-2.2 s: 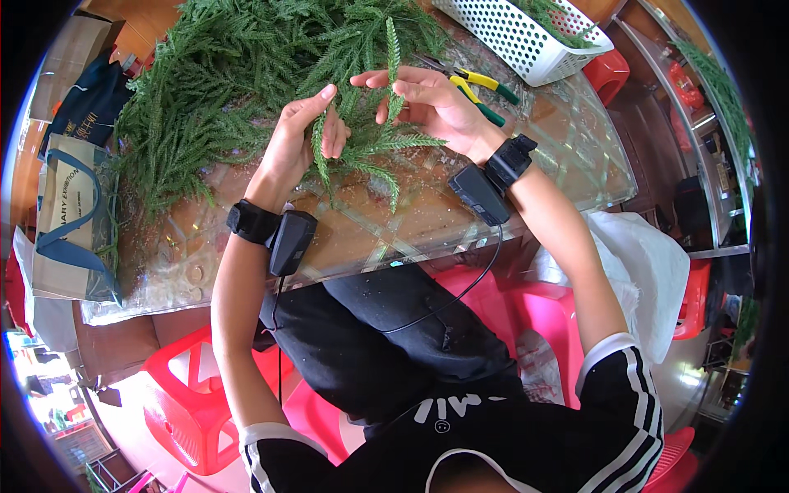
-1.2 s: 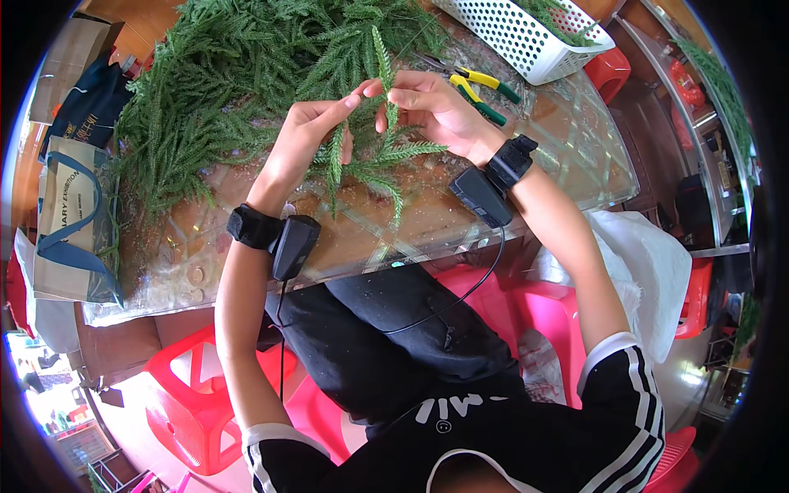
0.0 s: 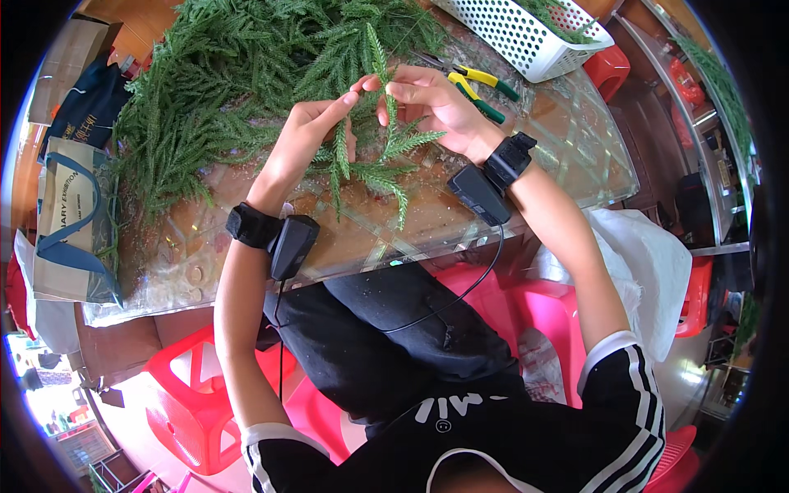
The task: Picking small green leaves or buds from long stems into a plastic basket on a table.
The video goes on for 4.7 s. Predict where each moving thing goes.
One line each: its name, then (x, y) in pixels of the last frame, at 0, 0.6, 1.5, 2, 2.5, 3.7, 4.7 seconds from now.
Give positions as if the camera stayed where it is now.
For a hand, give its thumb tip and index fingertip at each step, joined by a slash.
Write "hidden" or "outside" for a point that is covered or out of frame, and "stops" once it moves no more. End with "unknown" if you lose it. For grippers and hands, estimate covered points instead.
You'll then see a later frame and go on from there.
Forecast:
green branching conifer sprig: (372, 136) (375, 133) (390, 106) (391, 124) (376, 120) (374, 141) (368, 125)
left hand: (348, 93)/(343, 139) (342, 87)/(342, 137) (308, 65)/(351, 74) (352, 95)/(383, 111) (340, 92)/(368, 104) (361, 129)/(372, 156) (364, 95)/(373, 113)
right hand: (387, 85)/(366, 88) (400, 74)/(377, 77) (423, 53)/(399, 48) (410, 65)/(391, 61) (391, 62)/(374, 54) (373, 112)/(369, 107) (358, 75)/(383, 90)

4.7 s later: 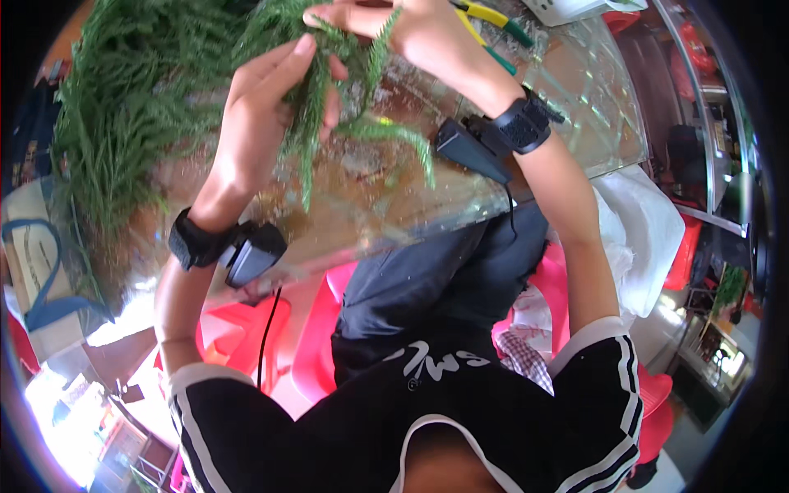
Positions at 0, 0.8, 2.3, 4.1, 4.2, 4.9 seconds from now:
green branching conifer sprig: (337, 89) (346, 56) (342, 86) (358, 99) stops
left hand: (328, 51)/(344, 72) (331, 73)/(324, 28) (309, 76)/(307, 55) (324, 84)/(313, 78) stops
right hand: (316, 21)/(353, 35) (362, 20)/(375, 45) (353, 20)/(353, 5) (371, 59)/(351, 38) (371, 60)/(351, 39) (370, 63)/(354, 33)

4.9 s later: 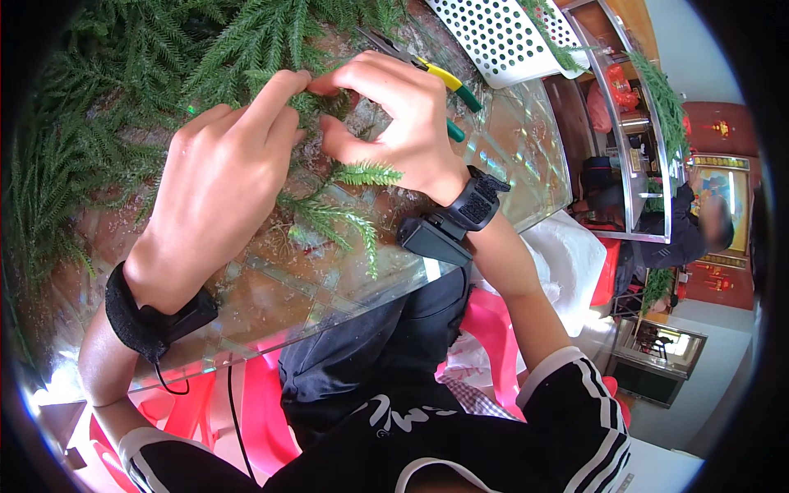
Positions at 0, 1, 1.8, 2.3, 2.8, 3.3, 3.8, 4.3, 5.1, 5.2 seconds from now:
green branching conifer sprig: (313, 166) (304, 141) (294, 152) (272, 147) (287, 129) (280, 155) (268, 143) (274, 139) (278, 154) (281, 171)
left hand: (281, 140)/(272, 134) (256, 118)/(262, 106) (260, 120)/(270, 103) (245, 94)/(260, 82) (273, 67)/(267, 58) (234, 96)/(246, 76) (278, 102)/(276, 92) (278, 71)/(261, 68) (253, 14)/(251, 3) (240, 37)/(234, 40)
right hand: (332, 122)/(323, 87) (327, 103)/(323, 71) (298, 111)/(314, 67) (272, 126)/(289, 75) (302, 97)/(320, 70) (336, 135)/(331, 85) (333, 111)/(330, 77) (353, 81)/(375, 55) (354, 110)/(351, 74) (368, 129)/(351, 96)

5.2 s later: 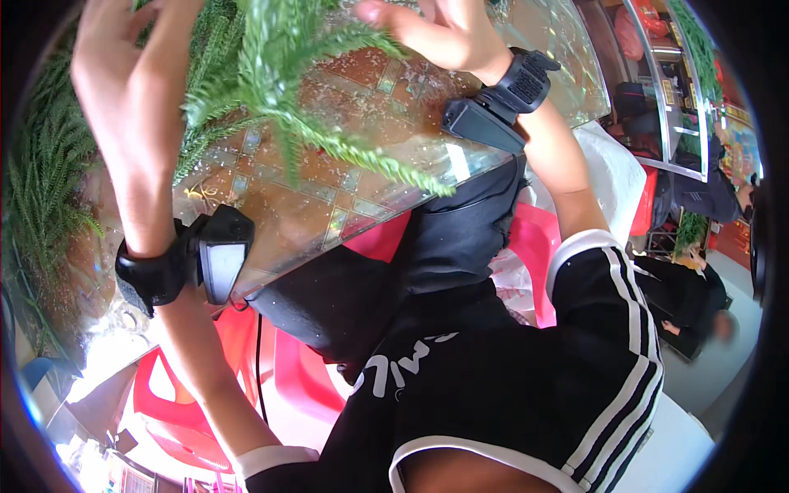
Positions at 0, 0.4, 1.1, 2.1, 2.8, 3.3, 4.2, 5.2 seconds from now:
green branching conifer sprig: (271, 62) (282, 76) (268, 55) (310, 63) (326, 53) (336, 42) (318, 43) (295, 52)
left hand: outside (273, 12)/outside (298, 38)/outside (290, 30)/(277, 24) (304, 28)/(289, 23) (329, 39)/outside (294, 16)/(283, 8) (269, 6)/(256, 14)
right hand: (364, 1)/outside (359, 10)/outside outside outside outside outside (346, 2)/outside (349, 14)/outside

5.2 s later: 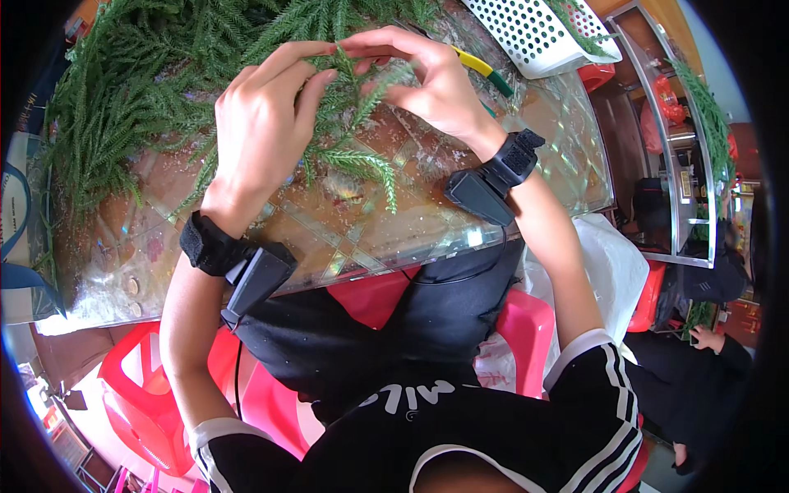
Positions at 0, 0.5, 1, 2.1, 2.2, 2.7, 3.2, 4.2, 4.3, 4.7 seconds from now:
green branching conifer sprig: (337, 118) (336, 117) (340, 118) (344, 121) (341, 119) (330, 117) (319, 127) stops
left hand: (325, 75)/(315, 79) (314, 71)/(304, 77) (316, 72)/(304, 81) (304, 93)/(299, 92) (303, 89)/(300, 89) (283, 91)/(283, 89) (282, 112)/(280, 103) (290, 100)/(293, 89) (293, 103)/(295, 90) (285, 98)/(288, 85)
right hand: (384, 95)/(344, 46) (356, 137)/(327, 64) (339, 166)/(326, 58) (343, 165)/(333, 51) (341, 166)/(335, 47) (337, 163)/(318, 70) (347, 165)/(324, 118) (343, 164)/(327, 105) (343, 165)/(323, 106) (342, 168)/(320, 99)

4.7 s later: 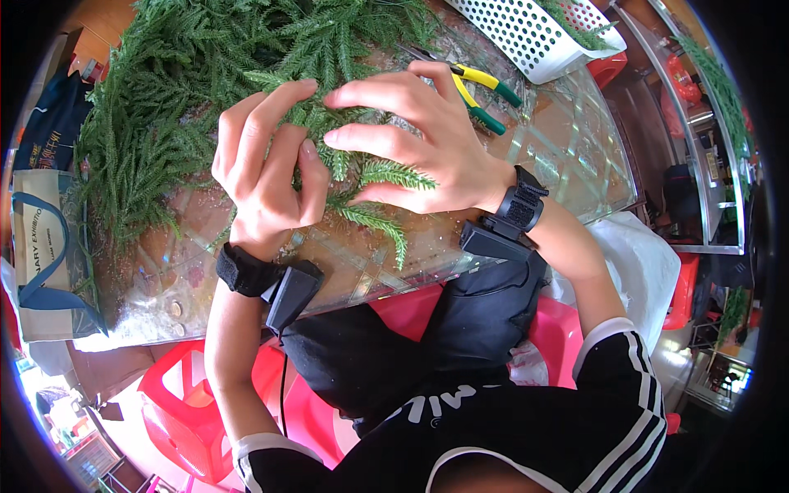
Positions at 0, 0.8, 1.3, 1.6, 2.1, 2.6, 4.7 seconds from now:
green branching conifer sprig: (338, 160) (356, 153) (360, 156) (363, 158) (365, 154) (371, 145) (360, 137)
left hand: (300, 138)/(301, 127) (326, 132)/(319, 134) (332, 137)/(322, 140) (336, 140)/(327, 142) (335, 134)/(326, 137) (335, 132)/(330, 137) (344, 120)/(335, 119)
right hand: (360, 197)/(328, 142) (366, 127)/(352, 84) (367, 132)/(347, 86) (365, 139)/(345, 81) (373, 126)/(354, 90) (372, 112)/(369, 67) (382, 111)/(368, 86)

